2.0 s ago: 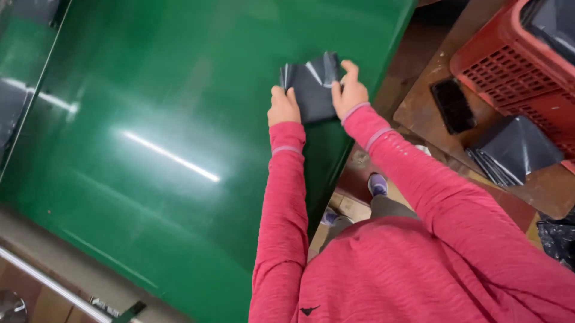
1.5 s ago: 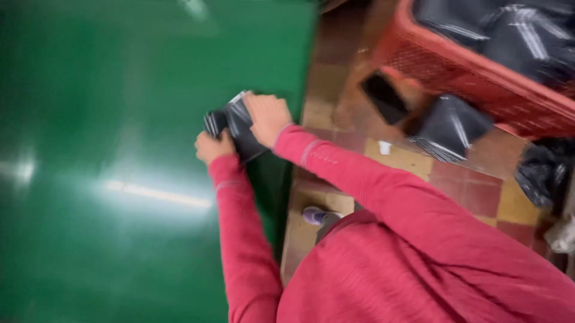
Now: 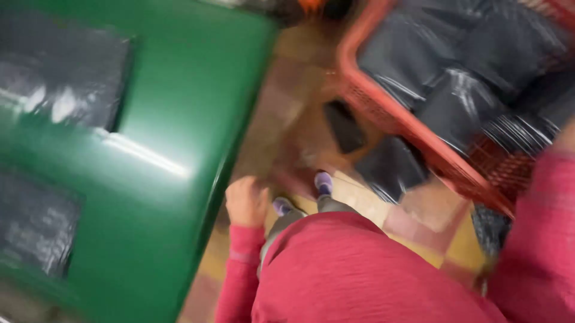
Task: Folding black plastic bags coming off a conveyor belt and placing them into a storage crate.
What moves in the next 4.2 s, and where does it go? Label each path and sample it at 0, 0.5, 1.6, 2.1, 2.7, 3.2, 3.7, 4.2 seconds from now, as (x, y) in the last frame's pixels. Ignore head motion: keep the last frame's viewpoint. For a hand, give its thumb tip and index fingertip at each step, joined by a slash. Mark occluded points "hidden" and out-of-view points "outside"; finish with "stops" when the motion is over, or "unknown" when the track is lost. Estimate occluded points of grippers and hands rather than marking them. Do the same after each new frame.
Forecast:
black plastic bag: (61, 74) (61, 74) (121, 124) (82, 128) (107, 139) (112, 152) (177, 140) (143, 176)
left hand: (264, 190)/(253, 178) (206, 207)/(183, 195) (114, 136)/(120, 142) (94, 139)/(82, 140) (132, 155)/(146, 135) (167, 189)/(142, 184) (176, 156)/(199, 158) (169, 172)/(155, 172)
right hand: (539, 115)/(567, 101) (251, 180)/(241, 173) (204, 100)/(208, 86) (164, 85)/(154, 63) (142, 92)/(130, 91) (198, 140)/(180, 135) (236, 156)/(233, 156) (227, 133)/(226, 124)

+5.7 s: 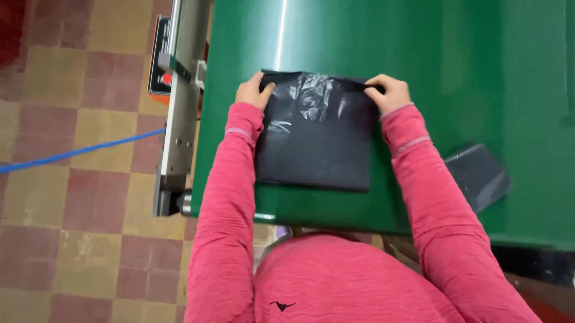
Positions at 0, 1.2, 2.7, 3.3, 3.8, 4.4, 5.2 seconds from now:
black plastic bag: (476, 177) (476, 177) (493, 158) (485, 187) outside outside hidden
black plastic bag: (314, 130) (315, 147) (480, 154) (475, 178) outside outside hidden
left hand: (273, 85)/(264, 79) (282, 175)/(280, 159) (488, 142)/(475, 133) (471, 164)/(477, 149) outside (461, 292)/(471, 283) (419, 257)/(440, 239)
right hand: (368, 91)/(368, 85) (347, 182)/(344, 164) (506, 168)/(535, 170) (520, 208)/outside outside outside (429, 243)/(432, 236)

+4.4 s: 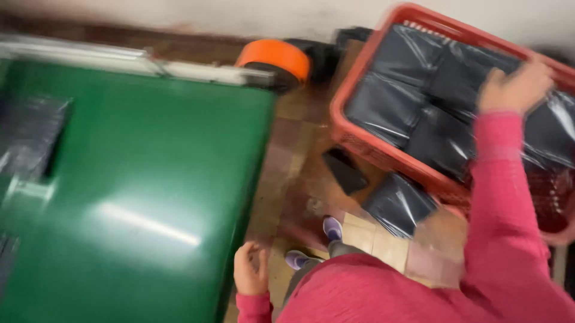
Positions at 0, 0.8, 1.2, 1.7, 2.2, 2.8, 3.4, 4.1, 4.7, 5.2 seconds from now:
black plastic bag: (31, 136) (31, 136) (138, 233) (175, 219) (170, 190) (147, 188) (146, 191) (149, 200) (183, 192) (194, 198)
left hand: (262, 251)/(252, 241) (227, 275)/(199, 261) (224, 265)/(216, 255) (128, 248)/(131, 243) (132, 203)/(130, 207) (181, 242)/(161, 242) (189, 242)/(170, 245) (199, 225)/(168, 218) (194, 201)/(190, 193) (179, 223)/(169, 220)
right hand: (495, 83)/(520, 66) (268, 223)/(262, 218) (275, 231)/(264, 220) (238, 189)/(226, 173) (225, 171)/(226, 159) (217, 164)/(209, 146) (231, 179)/(215, 152) (204, 194)/(184, 180) (181, 155)/(170, 149) (234, 182)/(222, 175)

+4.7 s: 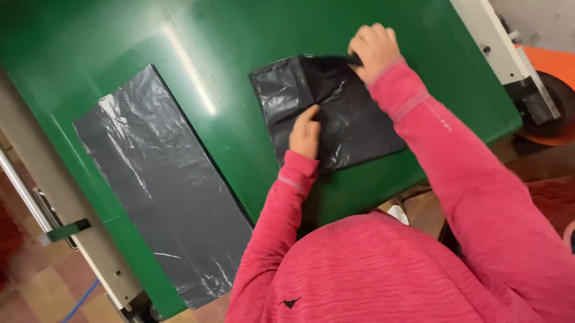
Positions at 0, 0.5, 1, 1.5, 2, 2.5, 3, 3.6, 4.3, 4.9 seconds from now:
black plastic bag: (331, 112) (346, 131) (345, 137) (340, 157) (321, 166) stops
black plastic bag: (162, 184) (162, 184) (162, 184) (162, 184) (162, 184) (223, 167) (220, 154) (237, 179) (225, 181) (262, 175)
left hand: (320, 124)/(317, 110) (288, 131)/(280, 119) (313, 175)/(301, 146) (313, 151)/(314, 161) (252, 247)/(240, 233) (203, 256)/(201, 252) (184, 283)/(182, 275) (134, 175)/(128, 175) (128, 236)/(123, 214) (211, 184)/(225, 185)
right hand: (356, 70)/(357, 56) (391, 148)/(390, 134) (366, 141)/(378, 118) (359, 182)/(358, 178) (305, 241)/(300, 223) (251, 244)/(233, 220) (259, 234)/(253, 232) (187, 145)/(183, 135) (219, 201)/(209, 200) (264, 208)/(261, 198)

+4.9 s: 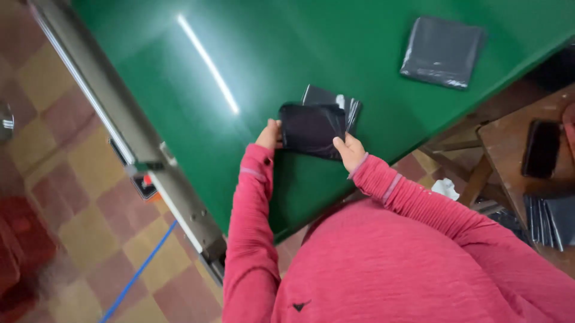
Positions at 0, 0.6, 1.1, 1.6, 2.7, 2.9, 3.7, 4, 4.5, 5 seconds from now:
black plastic bag: (442, 52) (442, 52) (483, 122) (367, 131) (261, 83) (330, 131) (557, 228) (538, 222) (537, 244) outside
black plastic bag: (316, 126) (338, 137) (371, 120) (268, 130) (257, 83) (331, 131) (541, 224) (525, 219) (524, 239) outside
stack of folded black plastic bags: (552, 220) (552, 220) (552, 220) (552, 220) (552, 220) (552, 220) (511, 221) (500, 216) (500, 231) outside
left hand: (275, 120)/(288, 122) (314, 128)/(307, 121) (337, 133)/(333, 122) (253, 139)/(241, 138) (251, 96)/(237, 76) (312, 128)/(314, 109) (505, 196)/(510, 173) (494, 197)/(489, 167) (497, 216)/(511, 193) outside
right hand: (332, 140)/(327, 131) (483, 97)/(463, 106) (478, 127)/(493, 106) (393, 122)/(400, 89) (278, 100)/(292, 61) (328, 135)/(348, 94) (510, 229)/(523, 234) (493, 220)/(511, 233) (497, 239)/(500, 233) outside

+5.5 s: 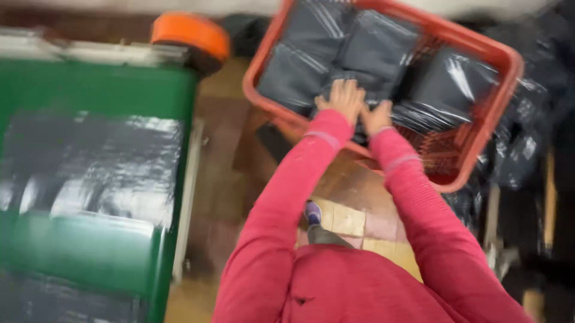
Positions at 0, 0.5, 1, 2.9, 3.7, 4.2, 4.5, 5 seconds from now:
black plastic bag: (90, 170) (90, 170) (114, 176) (178, 109) (146, 167) (146, 165) (142, 168) (158, 184)
left hand: (359, 104)/(361, 92) (174, 242)/(155, 227) (124, 270)/(116, 263) outside (110, 245)/(103, 250) (107, 249)/(103, 253) (117, 209)/(102, 201) (83, 223)/(52, 221)
right hand: (361, 104)/(380, 102) (240, 218)/(235, 212) (199, 211)/(195, 197) (99, 123)/(95, 110) (154, 162)/(152, 147) (162, 157)/(159, 145) (103, 205)/(83, 196) (91, 191)/(66, 184)

